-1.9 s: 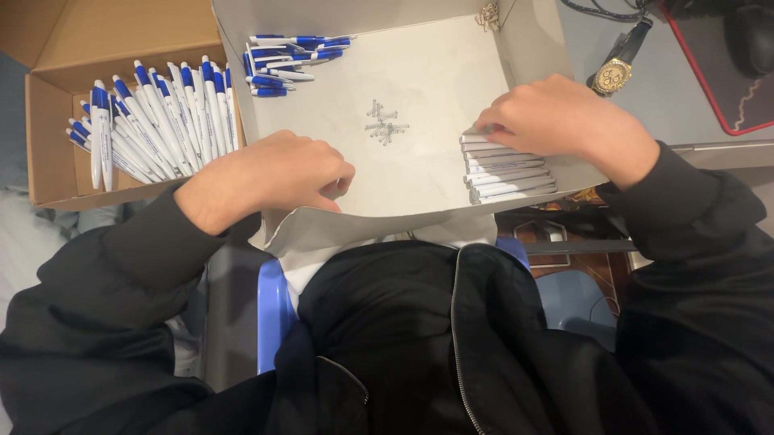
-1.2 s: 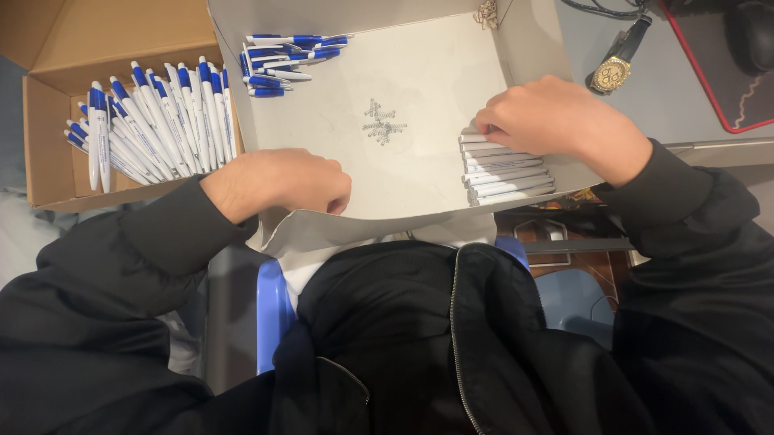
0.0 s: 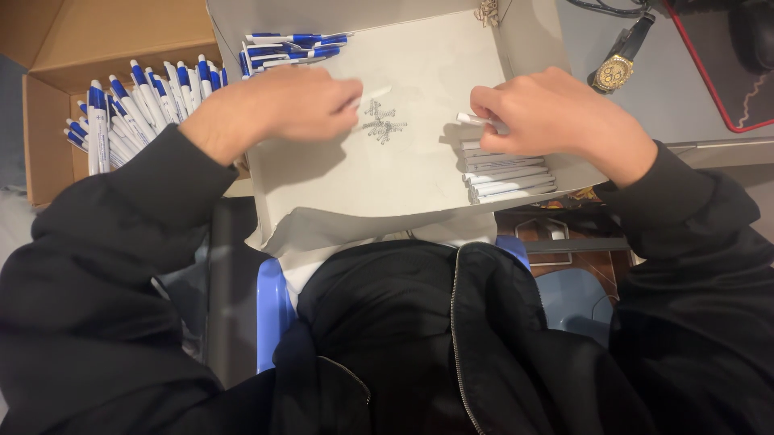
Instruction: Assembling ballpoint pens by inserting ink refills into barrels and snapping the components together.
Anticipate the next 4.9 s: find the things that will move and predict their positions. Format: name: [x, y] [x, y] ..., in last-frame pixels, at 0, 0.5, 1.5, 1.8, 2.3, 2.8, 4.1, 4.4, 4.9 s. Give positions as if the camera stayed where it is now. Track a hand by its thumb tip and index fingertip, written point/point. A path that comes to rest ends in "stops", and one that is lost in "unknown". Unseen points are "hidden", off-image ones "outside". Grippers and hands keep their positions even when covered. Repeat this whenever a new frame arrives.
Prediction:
thin white ink refill: [365, 97] [385, 78] [387, 76] [384, 74] [383, 71] [383, 73] [378, 80] [382, 78] [381, 54]
left hand: [349, 111]/[326, 120] [373, 109]/[368, 90] [371, 109]/[362, 99] [371, 110]/[359, 100] [369, 112]/[365, 97] [365, 112]/[356, 106] [355, 104]/[346, 108] [360, 94]/[352, 101] [355, 76]/[350, 75]
right hand: [497, 131]/[504, 120] [491, 135]/[490, 122] [487, 136]/[489, 128] stops

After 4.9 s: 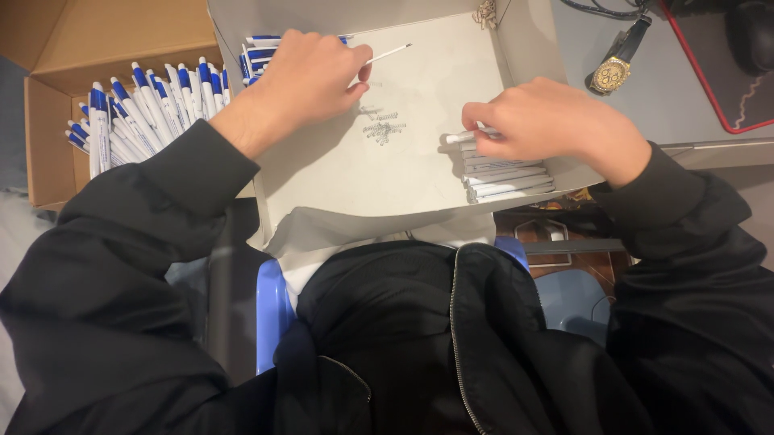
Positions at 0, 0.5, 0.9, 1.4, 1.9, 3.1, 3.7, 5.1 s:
white pen barrel: [476, 135] [467, 106] [458, 166] [468, 149] [479, 135] [462, 152] [467, 152] [433, 181]
thin white ink refill: [381, 57] [406, 145] [434, 207] [424, 191] [407, 173] [415, 184] [394, 165] hidden
small metal spring: [365, 83] hidden hidden hidden [453, 164] [438, 180] [407, 163] hidden
left hand: [355, 78]/[350, 77] [377, 132]/[354, 153] [376, 174]/[383, 193] [416, 193]/[393, 177] [385, 175]/[355, 181] [354, 176]/[416, 172] [329, 171]/[372, 159] [352, 167]/[418, 164]
right hand: [485, 135]/[483, 130] [489, 122]/[461, 122] [447, 190]/[444, 176] [463, 170]/[468, 172] [476, 155]/[477, 160] [451, 178]/[456, 173] [470, 157]/[432, 132] [445, 181]/[440, 164]

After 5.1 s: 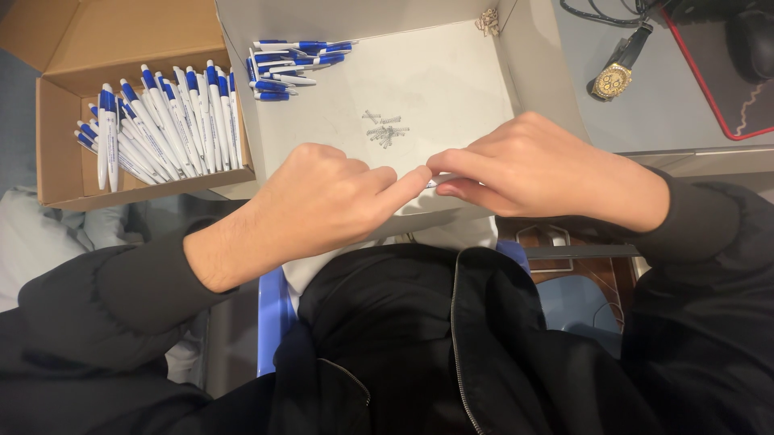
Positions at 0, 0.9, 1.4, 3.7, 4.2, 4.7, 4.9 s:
white pen barrel: [435, 182] [421, 179] [401, 189] [400, 196] hidden hidden hidden
left hand: [355, 168]/[420, 165] [406, 178]/[373, 186] [350, 174]/[367, 178] [360, 171]/[368, 190] [353, 177]/[375, 190] [353, 175]/[371, 193] [352, 173]/[370, 194]
right hand: [447, 183]/[442, 166] [482, 69]/[481, 67] [514, 75]/[510, 76] unknown

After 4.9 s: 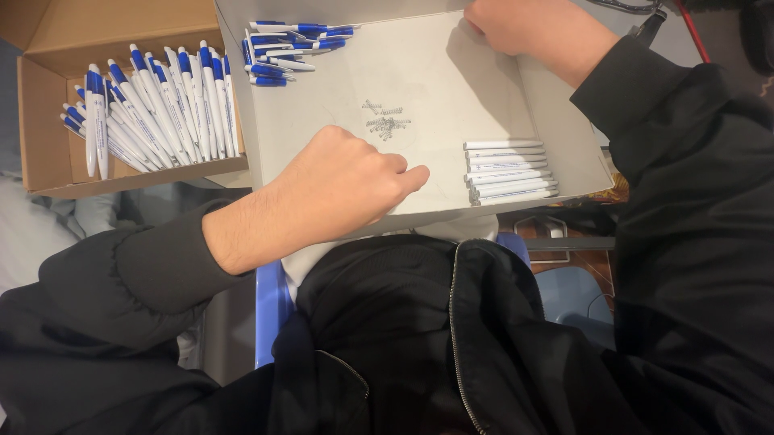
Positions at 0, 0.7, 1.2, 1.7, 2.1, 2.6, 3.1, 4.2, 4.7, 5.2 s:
white pen barrel: hidden hidden [419, 180] [416, 185] [406, 185] [394, 184] [411, 185] [399, 177] stops
small metal pen tip: hidden hidden hidden [421, 185] [410, 184] [397, 182] [404, 173] [414, 170] stops
left hand: [354, 167]/[373, 188] [409, 177]/[381, 184] [415, 179]/[389, 181] [413, 183]/[390, 196] [404, 187]/[383, 198] [389, 184]/[385, 183] [397, 178]/[393, 182] [417, 171]/[405, 174] stops
right hand: [505, 25]/[496, 37] [488, 13]/[486, 18] [455, 105]/[456, 100] [433, 191]/[428, 191] [438, 172]/[426, 186] [416, 178]/[406, 180] [419, 170]/[415, 168] [426, 168]/[420, 166] [443, 154]/[424, 153] [441, 157]/[418, 158]

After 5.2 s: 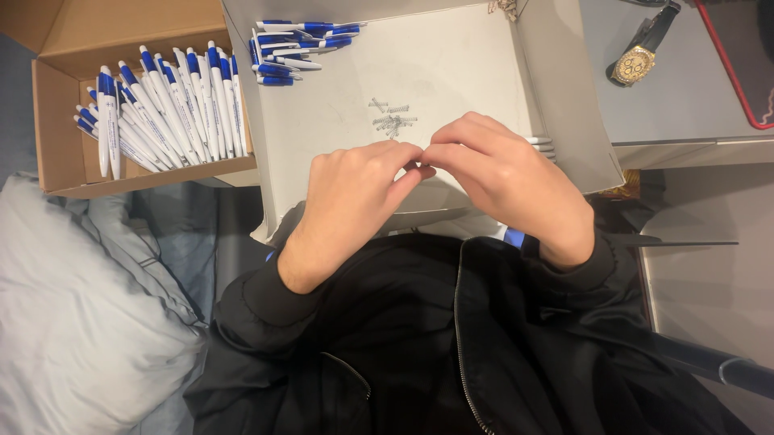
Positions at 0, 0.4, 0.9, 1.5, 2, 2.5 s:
white pen barrel: [404, 172] [404, 172] [404, 173] [422, 174] stops
left hand: [422, 165]/[410, 167] [423, 167]/[414, 167] [423, 167]/[412, 168] [351, 206]/[337, 192] [285, 58]/[275, 65] [247, 49]/[267, 62]
right hand: [443, 153]/[420, 154] [445, 150]/[424, 151] [443, 154]/[423, 157] [436, 156]/[429, 163] [429, 169]/[420, 157] [428, 163]/[424, 155]

